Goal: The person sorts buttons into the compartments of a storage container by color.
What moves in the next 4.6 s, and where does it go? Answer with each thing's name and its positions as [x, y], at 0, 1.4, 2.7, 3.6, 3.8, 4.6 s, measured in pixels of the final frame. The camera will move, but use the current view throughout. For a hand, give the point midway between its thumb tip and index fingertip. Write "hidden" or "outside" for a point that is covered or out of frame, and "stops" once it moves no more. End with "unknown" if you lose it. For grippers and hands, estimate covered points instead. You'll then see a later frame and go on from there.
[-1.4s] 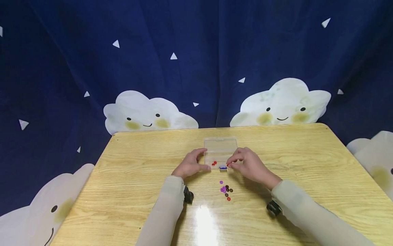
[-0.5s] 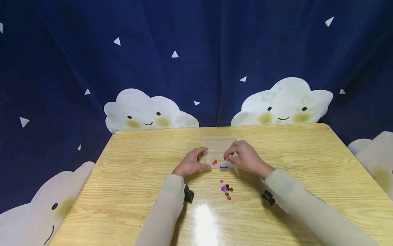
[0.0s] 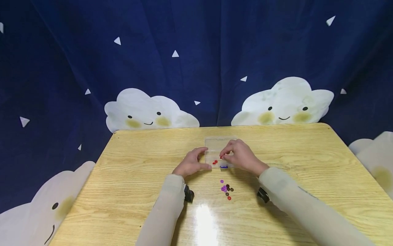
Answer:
right hand: [223, 157] [219, 157] [219, 160] [221, 158] [222, 160] [227, 184]

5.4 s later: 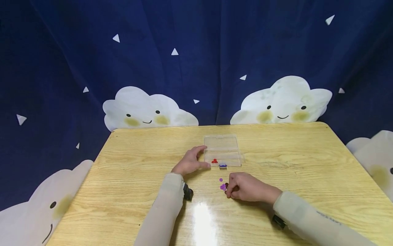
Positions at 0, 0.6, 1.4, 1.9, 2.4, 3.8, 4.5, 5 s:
small red button: [228, 197] [229, 197] [230, 196] [230, 196] [226, 191] [224, 160] [222, 156] [221, 155]
right hand: [231, 196] [231, 195] [232, 195] [230, 196] [228, 190] [226, 160] [224, 155] [223, 155]

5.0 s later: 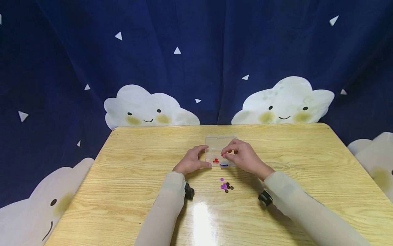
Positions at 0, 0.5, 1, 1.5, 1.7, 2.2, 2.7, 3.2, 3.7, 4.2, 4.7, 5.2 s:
right hand: [224, 155] [223, 155] [223, 157] [221, 158] [221, 158] [221, 158] [221, 158] [221, 158] [222, 156] [226, 161] [232, 170] [236, 184]

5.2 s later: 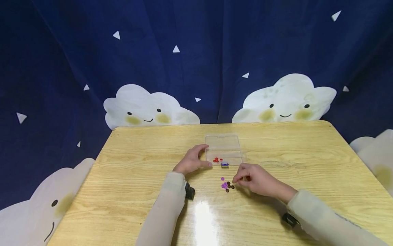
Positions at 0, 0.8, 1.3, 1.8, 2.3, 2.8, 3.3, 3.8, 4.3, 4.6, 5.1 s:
small dark brown button: [233, 187] [233, 187] [232, 187] [232, 186] [232, 186] [232, 186] [232, 186] [233, 184] [233, 176] [234, 172] [235, 166]
right hand: [236, 184] [235, 185] [235, 186] [234, 186] [235, 186] [234, 186] [234, 186] [235, 184] [235, 175] [236, 171] [238, 165]

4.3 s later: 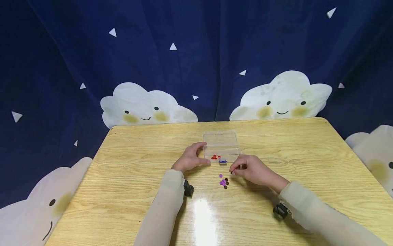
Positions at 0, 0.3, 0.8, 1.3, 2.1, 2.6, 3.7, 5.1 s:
small dark brown button: [231, 173] [231, 169] [233, 163] [231, 156] [228, 149] [223, 145] stops
right hand: [233, 172] [234, 168] [235, 162] [233, 155] [230, 149] [226, 144] stops

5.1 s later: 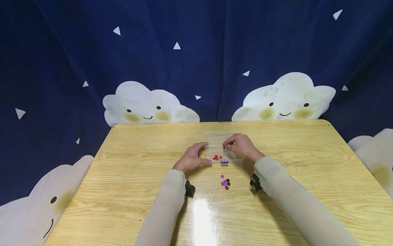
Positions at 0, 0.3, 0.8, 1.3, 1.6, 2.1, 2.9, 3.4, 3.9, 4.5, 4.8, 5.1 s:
right hand: [226, 146] [227, 146] [228, 153] [230, 167] [231, 174] [229, 178] stops

